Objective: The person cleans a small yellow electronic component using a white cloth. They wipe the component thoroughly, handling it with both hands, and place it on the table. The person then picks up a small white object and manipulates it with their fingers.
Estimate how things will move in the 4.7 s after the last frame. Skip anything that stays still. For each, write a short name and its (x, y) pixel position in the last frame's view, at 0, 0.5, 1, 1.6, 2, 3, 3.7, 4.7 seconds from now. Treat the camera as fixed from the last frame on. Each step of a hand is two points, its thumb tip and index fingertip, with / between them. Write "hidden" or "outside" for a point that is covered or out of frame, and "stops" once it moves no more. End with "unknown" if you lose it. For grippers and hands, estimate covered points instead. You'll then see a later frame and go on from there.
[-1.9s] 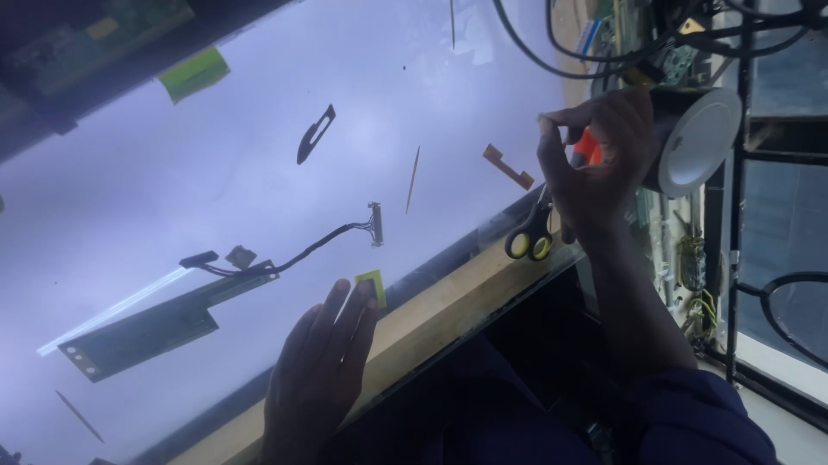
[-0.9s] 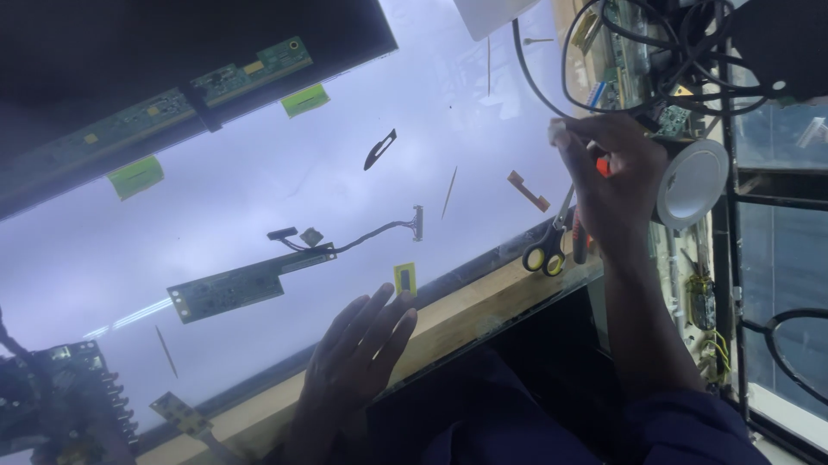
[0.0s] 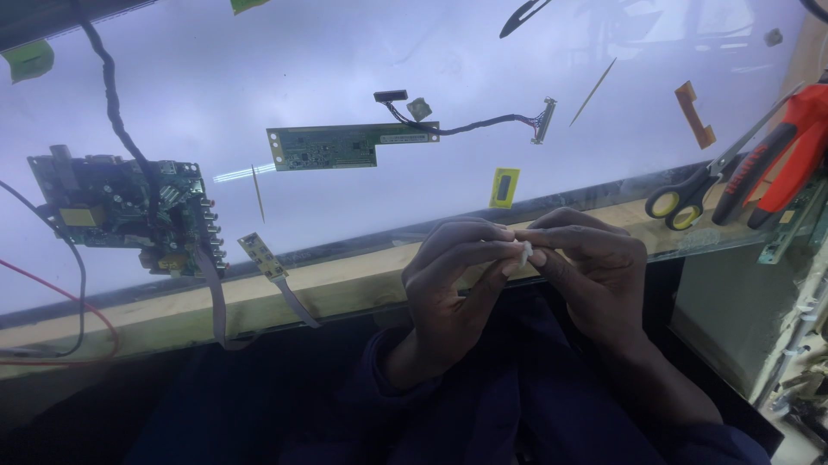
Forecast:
small white cloth wad: (524, 252) (510, 249) (567, 219) hidden hidden outside (596, 217) (503, 196)
left hand: (515, 255)/(517, 244) (510, 256)/(494, 245) (510, 237)/(503, 230) (484, 220)/(490, 223) (482, 219)/(487, 222) (489, 209)/(510, 197) (509, 195)/(528, 179) (475, 227)/(492, 196)
right hand: (524, 249)/(519, 236) (515, 265)/(513, 242) (568, 216)/(564, 218) outside outside outside (604, 214)/(603, 215) (499, 192)/(508, 202)

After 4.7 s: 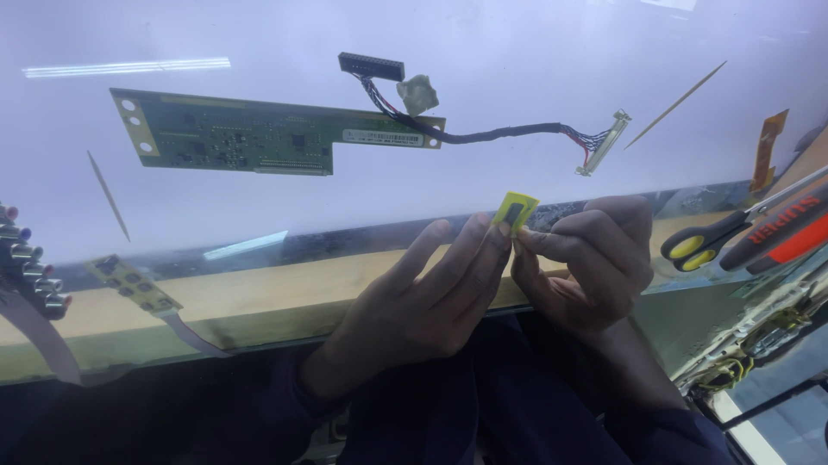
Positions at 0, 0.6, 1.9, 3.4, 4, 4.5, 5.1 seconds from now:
small white cloth wad: (520, 232) (531, 234) (535, 235) (530, 236) (553, 230) (548, 219) (539, 222)
left hand: (484, 287)/(507, 236) (483, 273)/(501, 227) (492, 264)/(501, 232) (495, 264)/(506, 233) (494, 266)/(508, 233) stops
right hand: (517, 228)/(524, 241) (541, 232)/(542, 241) (536, 231)/(545, 247) (535, 231)/(539, 247) (557, 222)/(564, 244) (560, 211)/(561, 227) (542, 222)/(547, 233)

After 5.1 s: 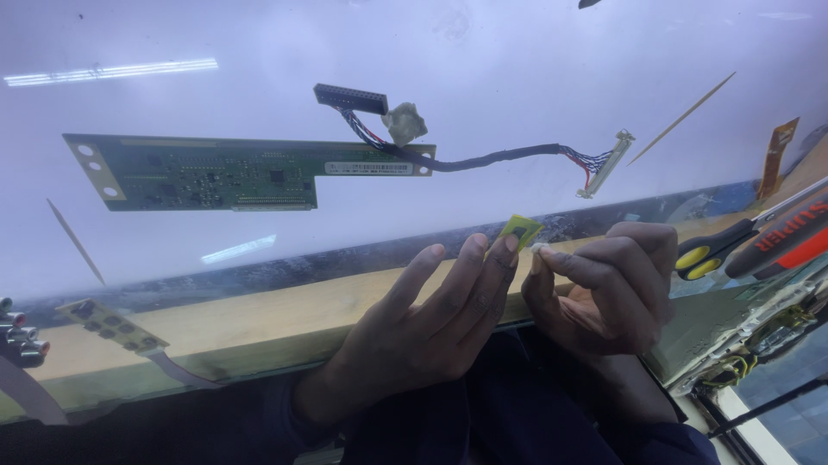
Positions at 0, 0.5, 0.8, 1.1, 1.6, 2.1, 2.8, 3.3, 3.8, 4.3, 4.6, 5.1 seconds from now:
small white cloth wad: (538, 247) (527, 246) (528, 245) (539, 246) (535, 237) (553, 247) (544, 235) (539, 232) (537, 230) (537, 230) (542, 232) (553, 233)
left hand: (494, 303)/(514, 250) (493, 305)/(516, 251) (493, 307)/(517, 252) (493, 306)/(516, 252) (491, 306)/(519, 255) (500, 298)/(530, 254) (497, 299)/(524, 247) (501, 303)/(526, 249) (502, 300)/(526, 249) (505, 299)/(526, 250) (505, 294)/(528, 245) (511, 291)/(531, 244)
right hand: (541, 247)/(546, 258) (526, 244)/(533, 256) (526, 241)/(533, 255) (542, 240)/(549, 258) (533, 230)/(542, 248) (554, 244)/(568, 258) (549, 225)/(556, 248) (537, 226)/(546, 248) (537, 222)/(545, 244) (538, 223)/(547, 249) (546, 222)/(555, 249) (558, 226)/(560, 249)

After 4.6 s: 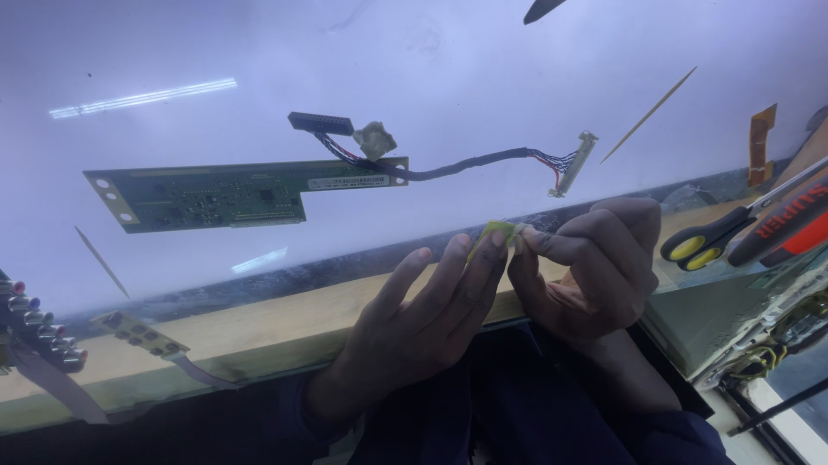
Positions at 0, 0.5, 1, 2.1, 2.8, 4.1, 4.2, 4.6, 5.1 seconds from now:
small white cloth wad: (517, 232) (511, 233) (505, 234) (537, 232) (501, 264) (550, 243) (547, 238) (517, 235) (512, 239)
left hand: (484, 294)/(505, 246) (491, 291)/(509, 244) (494, 276)/(510, 243) (482, 283)/(500, 265) (479, 284)/(492, 261) (484, 293)/(500, 271) (492, 287)/(505, 271) (484, 295)/(508, 249) (484, 294)/(506, 248)
right hand: (520, 223)/(531, 248) (529, 226)/(535, 248) (536, 225)/(540, 249) (554, 229)/(565, 249) (508, 265)/(514, 278) (565, 241)/(569, 259) (558, 239)/(567, 252) (523, 228)/(531, 253) (519, 237)/(528, 258)

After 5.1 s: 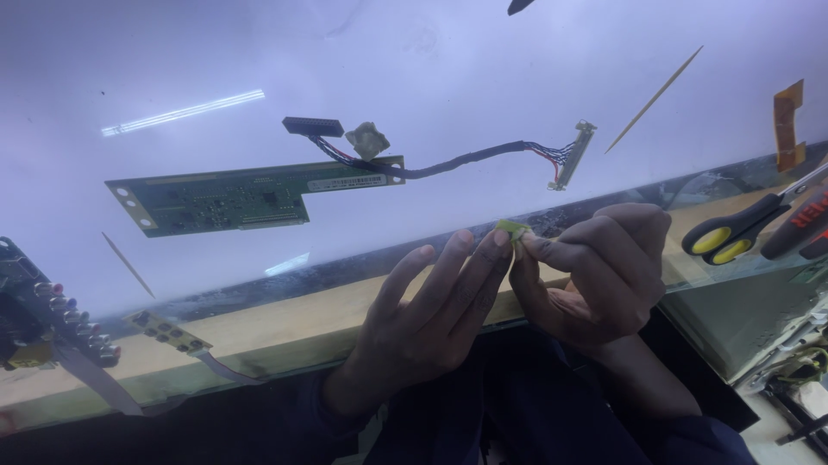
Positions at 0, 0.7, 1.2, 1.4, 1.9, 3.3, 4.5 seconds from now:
small yellow electronic component: (510, 234) (509, 235) (511, 262) (508, 275) (516, 339) (529, 402) (478, 384)
small white cloth wad: (521, 234) (523, 227) (600, 225) (614, 196) stops
left hand: (486, 289)/(508, 242) (485, 289)/(509, 246) (482, 297)/(494, 283) (459, 286)/(481, 285) (519, 338)/(487, 329) (461, 398)/(483, 384) (415, 450)/(430, 426)
right hand: (520, 230)/(530, 251) (525, 222)/(533, 245) (628, 245)/(630, 266) (658, 231)/(655, 211) (545, 367)/(560, 351) (536, 397)/(568, 398) (480, 387)/(505, 391)

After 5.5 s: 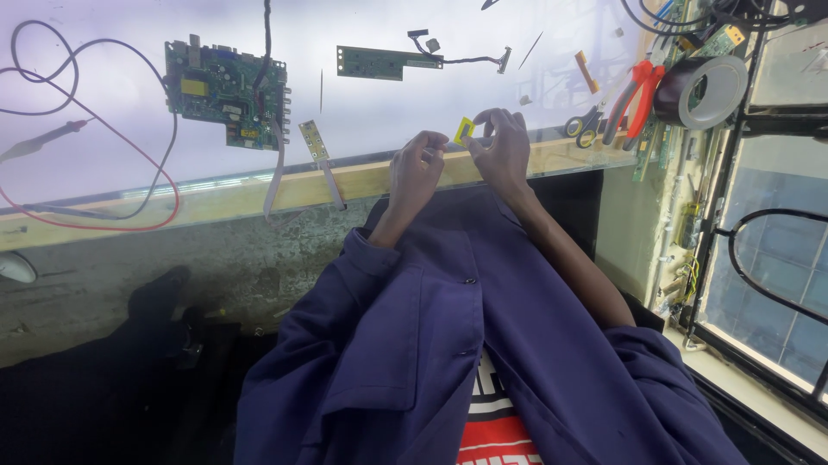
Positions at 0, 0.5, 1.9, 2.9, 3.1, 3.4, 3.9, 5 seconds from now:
small yellow electronic component: (464, 130) (461, 139) (414, 165) (438, 195) (437, 201) (424, 201) (486, 112) (549, 140)
small greyish-white cloth wad: (618, 31) (618, 31) (618, 31) (618, 31) (618, 31) (592, 61) (545, 114) (537, 163)
left hand: (439, 153)/(447, 139) (443, 149)/(447, 136) (404, 167)/(404, 169) (430, 200)/(433, 203) (433, 206)/(431, 209) (424, 209)/(422, 211) (483, 115)/(481, 114) (572, 177)/(572, 170)
right hand: (464, 140)/(476, 125) (468, 137)/(471, 134) (551, 124)/(548, 115) (605, 105)/(607, 104) (644, 55)/(641, 53) (637, 29)/(632, 44) (570, 117)/(569, 115) (558, 169)/(551, 163)

